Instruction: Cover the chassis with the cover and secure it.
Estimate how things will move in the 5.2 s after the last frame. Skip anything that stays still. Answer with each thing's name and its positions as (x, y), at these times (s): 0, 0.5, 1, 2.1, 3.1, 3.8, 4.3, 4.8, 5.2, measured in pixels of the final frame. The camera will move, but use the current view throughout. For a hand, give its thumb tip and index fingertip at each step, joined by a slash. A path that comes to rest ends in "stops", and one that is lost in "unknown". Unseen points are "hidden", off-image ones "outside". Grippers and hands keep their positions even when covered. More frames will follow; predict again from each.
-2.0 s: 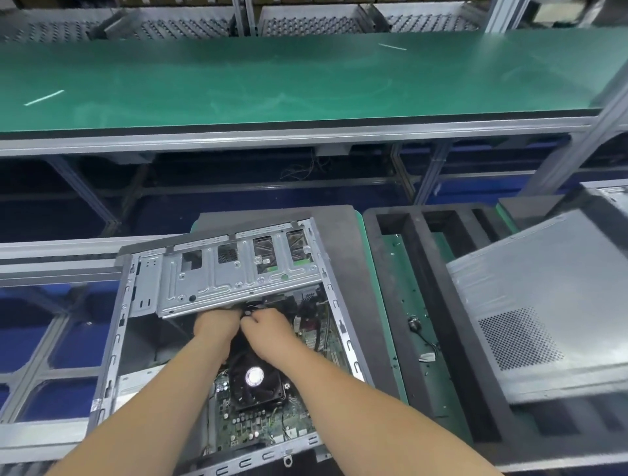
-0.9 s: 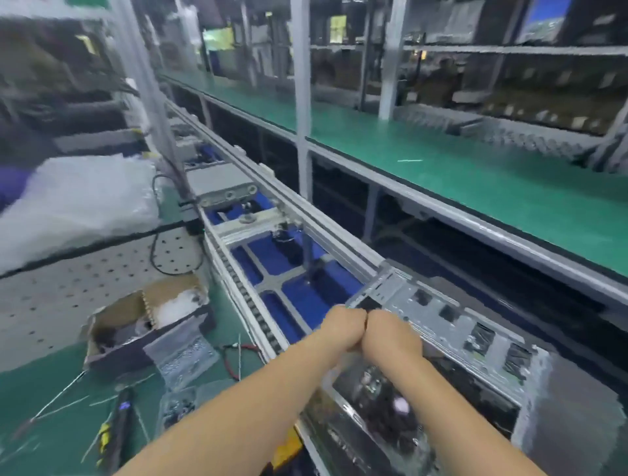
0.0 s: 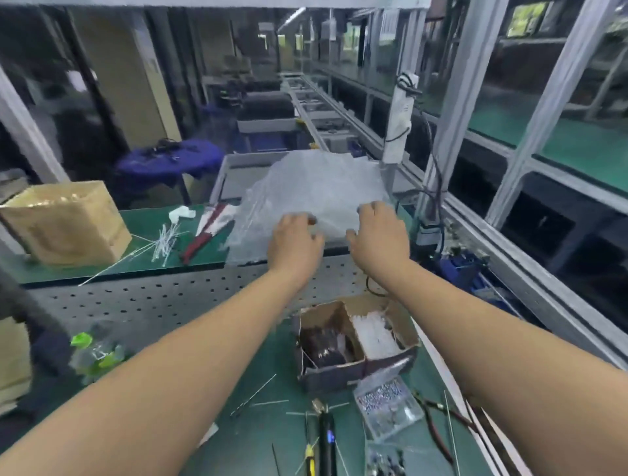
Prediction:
translucent plastic air cushion bag: (322, 191) (326, 190) (373, 175) outside outside outside outside stops
left hand: (314, 233)/(311, 220) (309, 194)/(295, 184) (399, 200)/(385, 205) outside outside outside unknown
right hand: (354, 227)/(362, 213) (345, 201)/(344, 197) (384, 234)/(384, 215) outside outside outside unknown

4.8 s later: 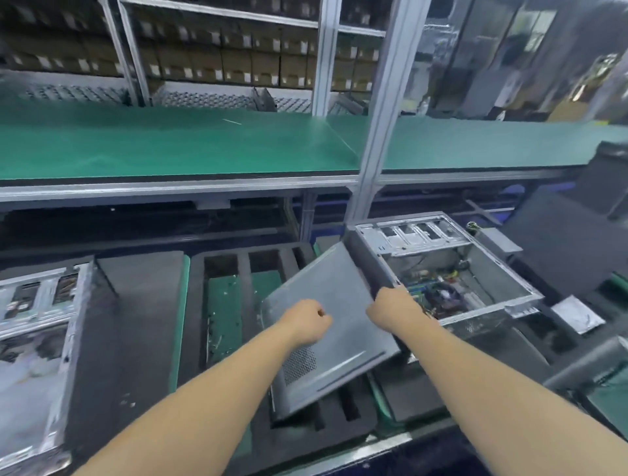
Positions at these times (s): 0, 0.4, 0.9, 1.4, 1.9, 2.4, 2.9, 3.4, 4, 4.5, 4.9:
grey metal side cover with vent: (332, 332) (318, 325) (252, 325) (70, 261) outside outside outside outside outside outside outside
left hand: (323, 317)/(317, 328) (339, 277)/(335, 298) (230, 277)/(230, 278) outside outside outside outside outside outside outside outside
right hand: (379, 308)/(383, 304) (347, 294)/(350, 294) (269, 299)/(270, 303) (192, 276)/(225, 270) outside (28, 406)/(42, 408) (60, 373)/(70, 371) (7, 413)/(45, 365) (7, 400)/(48, 356) (32, 391)/(95, 359) (40, 392)/(95, 377)

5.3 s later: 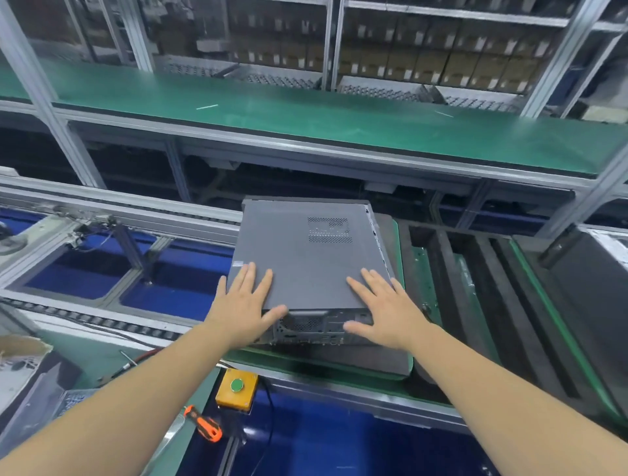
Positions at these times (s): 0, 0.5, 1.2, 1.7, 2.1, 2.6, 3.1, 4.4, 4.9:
left hand: (282, 298)/(265, 266) (291, 311)/(291, 277) (281, 301)/(289, 269) (291, 309)/(288, 275) (282, 318)/(277, 274) (288, 308)/(281, 269) (288, 305)/(280, 268) (287, 304)/(268, 261) (286, 292)/(268, 260)
right hand: (345, 318)/(349, 275) (375, 312)/(363, 277) (363, 309)/(359, 277) (349, 314)/(356, 279) (347, 319)/(354, 279) (347, 313)/(353, 274) (348, 310)/(354, 272) (352, 311)/(375, 264) (355, 281)/(369, 259)

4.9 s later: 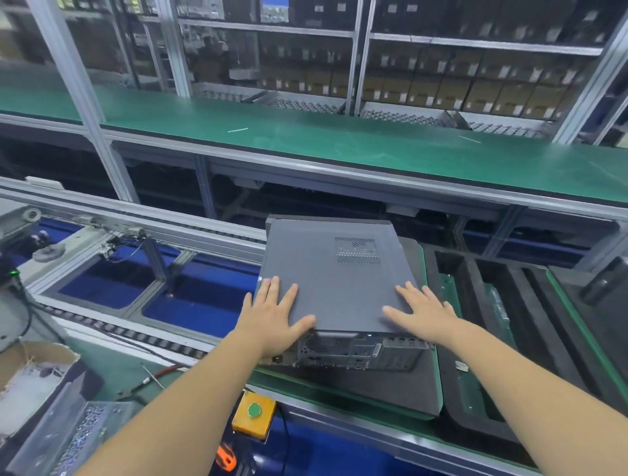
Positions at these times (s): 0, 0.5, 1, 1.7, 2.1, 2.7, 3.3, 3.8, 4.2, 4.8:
grey metal side cover with vent: (336, 275) (335, 274) (338, 278) (339, 285) (335, 286) (336, 286) (334, 289) (335, 274) stops
left hand: (312, 316)/(294, 281) (308, 300)/(300, 274) (309, 266)/(283, 245) (301, 255)/(286, 236) (297, 251)/(285, 233) (279, 240)/(266, 254) (292, 259)/(270, 253) (295, 326)/(268, 275) stops
right hand: (383, 308)/(397, 285) (374, 302)/(390, 279) (365, 280)/(374, 273) (294, 231)/(296, 220) (291, 227)/(293, 218) (304, 216)/(315, 221) (336, 240)/(346, 231) (390, 309)/(411, 281) (390, 339)/(412, 288) (387, 335)/(413, 286)

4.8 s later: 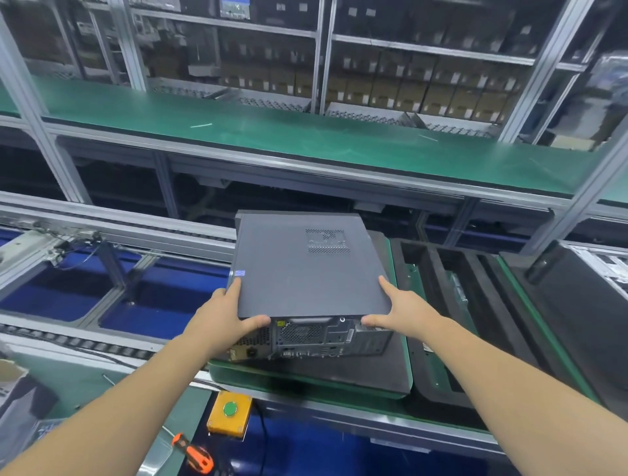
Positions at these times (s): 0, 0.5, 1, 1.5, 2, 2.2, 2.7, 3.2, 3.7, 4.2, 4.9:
grey metal side cover with vent: (308, 263) (307, 262) (305, 263) (291, 263) stops
small silver screws: hidden hidden hidden hidden hidden (398, 314) (398, 319) (349, 331) (261, 352) outside hidden
left hand: (270, 317)/(239, 274) (271, 315)/(239, 277) (280, 306)/(260, 273) (386, 307)/(386, 297) (434, 327)/(437, 328) (425, 342)/(427, 346) (406, 357)/(399, 361) (390, 358)/(390, 363) (241, 348)/(260, 346) outside outside
right hand: (359, 320)/(381, 274) (360, 320)/(381, 276) (354, 304)/(363, 274) (497, 339)/(483, 340) (453, 355)/(445, 355) (438, 356)/(437, 360) (387, 326)/(388, 325) (391, 289)/(395, 300) (253, 333)/(257, 341) outside outside

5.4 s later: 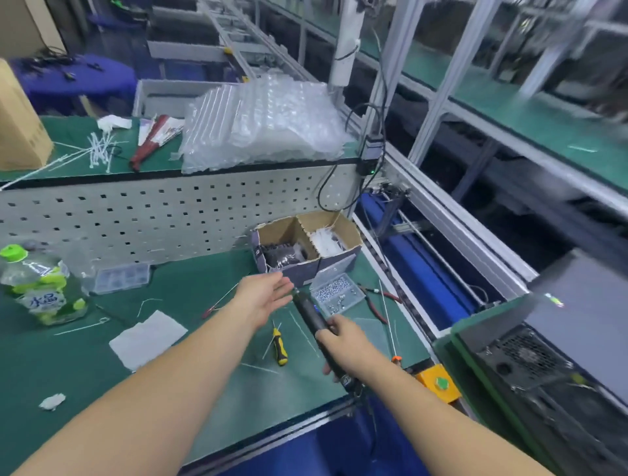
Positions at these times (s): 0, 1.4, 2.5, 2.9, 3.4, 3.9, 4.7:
black electric screwdriver: (324, 336) outside outside outside outside outside outside
left hand: (283, 277)/(283, 278) outside outside outside outside outside outside
right hand: (317, 336)/(322, 335) outside outside outside outside outside outside

